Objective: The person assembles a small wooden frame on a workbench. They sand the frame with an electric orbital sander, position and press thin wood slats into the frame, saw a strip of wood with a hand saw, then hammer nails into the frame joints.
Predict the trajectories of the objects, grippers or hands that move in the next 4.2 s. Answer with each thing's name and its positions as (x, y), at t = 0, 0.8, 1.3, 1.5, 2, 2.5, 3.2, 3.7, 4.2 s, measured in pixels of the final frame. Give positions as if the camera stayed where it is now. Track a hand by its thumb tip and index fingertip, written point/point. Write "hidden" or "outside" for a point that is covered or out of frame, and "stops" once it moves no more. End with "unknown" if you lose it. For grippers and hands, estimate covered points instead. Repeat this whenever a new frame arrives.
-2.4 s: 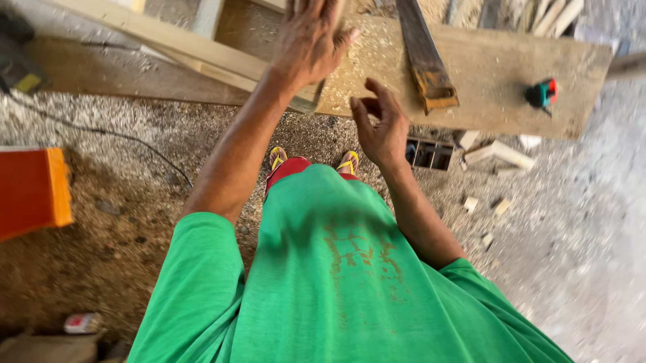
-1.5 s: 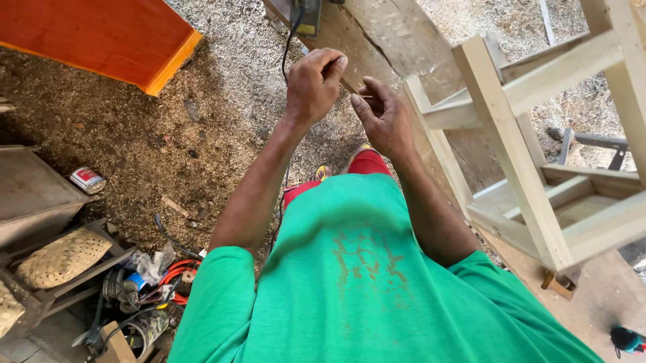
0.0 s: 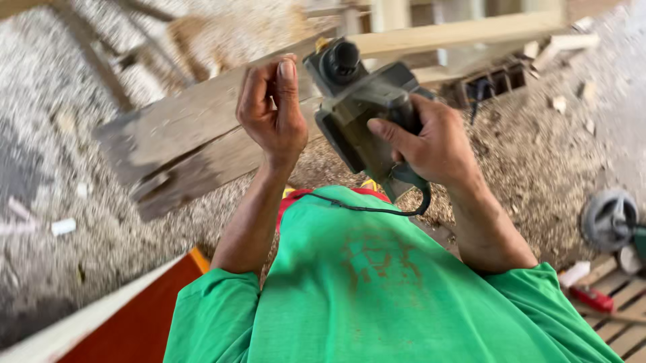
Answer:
small wooden stool frame: (444, 35) outside outside outside outside outside outside outside outside
dark green electric planer: (368, 116) (602, 72) (584, 1) outside outside outside (586, 58) (585, 10) outside
left hand: (287, 66)/(292, 65) outside/(463, 9) (467, 36)/(458, 39) (466, 41)/(462, 43) (479, 26)/(467, 40) (481, 16)/(467, 32) outside unknown
right hand: (373, 123)/(386, 125) outside/(631, 72) outside/(606, 8) outside outside outside outside/(623, 46) outside/(608, 13) outside

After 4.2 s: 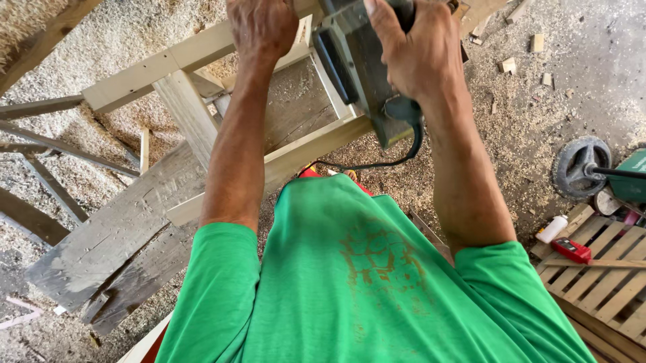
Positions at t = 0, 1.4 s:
small wooden stool frame: (227, 106) (251, 126)
dark green electric planer: (365, 61) (419, 144)
left hand: outside/(279, 14) (427, 64)/(394, 39)
right hand: (377, 5)/(382, 8) (432, 118)/(441, 137)

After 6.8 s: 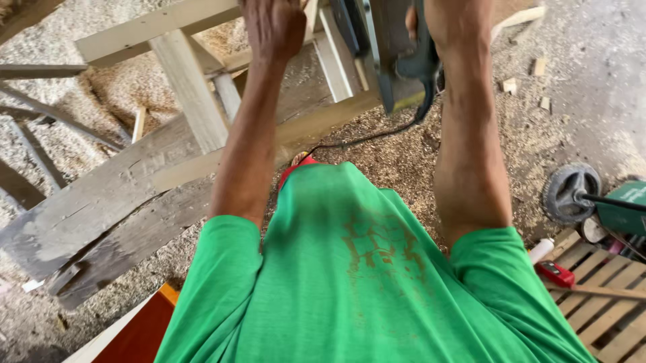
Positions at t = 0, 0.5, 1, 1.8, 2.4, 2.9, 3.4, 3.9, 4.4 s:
small wooden stool frame: hidden hidden (230, 76) (235, 117) (273, 112) (273, 112) (273, 112) (273, 112) (236, 99)
dark green electric planer: (389, 45) (472, 122) (473, 155) (442, 193) (298, 231) (114, 245) (103, 242) stops
right hand: outside (534, 65)/(499, 98) (519, 114)/(493, 137) (455, 165)/(453, 180) (267, 236)/(286, 221) (95, 251)/(112, 238) (111, 225)/(113, 216) (259, 183)/(259, 172) (404, 144)/(405, 135)

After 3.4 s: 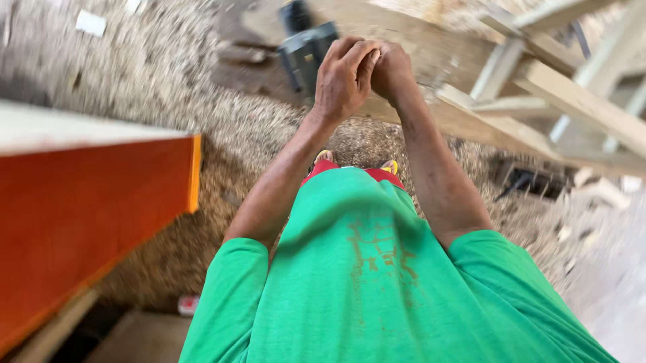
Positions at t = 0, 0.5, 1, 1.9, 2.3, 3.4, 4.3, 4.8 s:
small wooden stool frame: (550, 91) (550, 91) (533, 62) (516, 67) (514, 67) (533, 64) (528, 53) (558, 28)
left hand: (375, 55)/(375, 46) (575, 146)/(583, 143) (641, 180)/outside (602, 159)/(623, 141) (588, 144)/(627, 119) (555, 101)/(541, 103) (592, 142)/(592, 134) (590, 142)/(580, 116)
right hand: (362, 56)/(365, 51) (550, 140)/(552, 132) (630, 209)/(633, 204) (629, 157)/outside (594, 155)/(632, 108) outside (615, 133)/(611, 130) (606, 127)/(602, 125)

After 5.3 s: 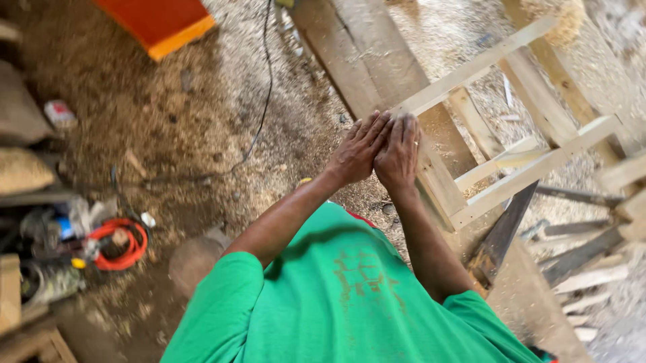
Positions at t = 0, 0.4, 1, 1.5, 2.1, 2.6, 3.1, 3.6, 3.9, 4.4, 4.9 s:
small wooden stool frame: (495, 131) (476, 96) (476, 96) (476, 96) hidden hidden hidden hidden hidden hidden hidden
left hand: (375, 148)/(390, 120) (394, 154)/(404, 130) (230, 269)/(225, 263) outside (45, 322)/(31, 312) (9, 238)/(6, 225) outside outside outside outside outside
right hand: (388, 137)/(400, 116) (383, 167)/(407, 135) (233, 270)/(221, 259) (108, 339)/(98, 330) outside outside outside outside outside outside outside

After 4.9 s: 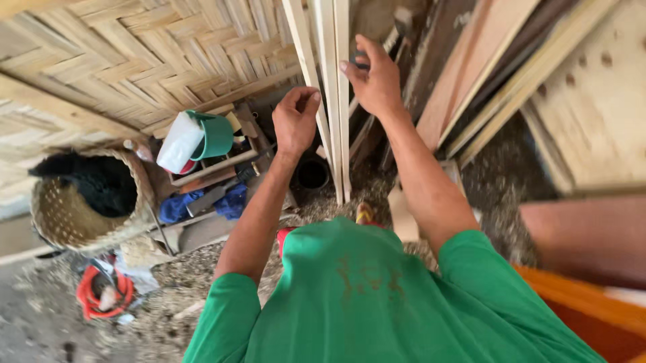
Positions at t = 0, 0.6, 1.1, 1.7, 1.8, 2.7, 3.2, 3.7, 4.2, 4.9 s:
long pale wood strip with reddish tip: (328, 91) (328, 91) (336, 104) (308, 100) (299, 95) (293, 50) (190, 228) outside outside outside
long pale wood strip: (343, 91) (352, 59) (392, 93) (365, 85) (358, 80) (330, 31) (295, 111) (295, 111) hidden hidden
left hand: (317, 95)/(315, 92) (315, 56)/(300, 48) (332, 48)/(317, 28) (277, 44)/(305, 58) (280, 36)/(295, 42) (311, 67)/(304, 56) (166, 226)/(153, 222) outside outside outside
right hand: (342, 63)/(358, 37) (350, 58)/(354, 43) (422, 41)/(381, 63) (367, 30)/(345, 44) (350, 33)/(337, 39) (300, 91)/(296, 81) (187, 244)/(169, 215) outside outside outside

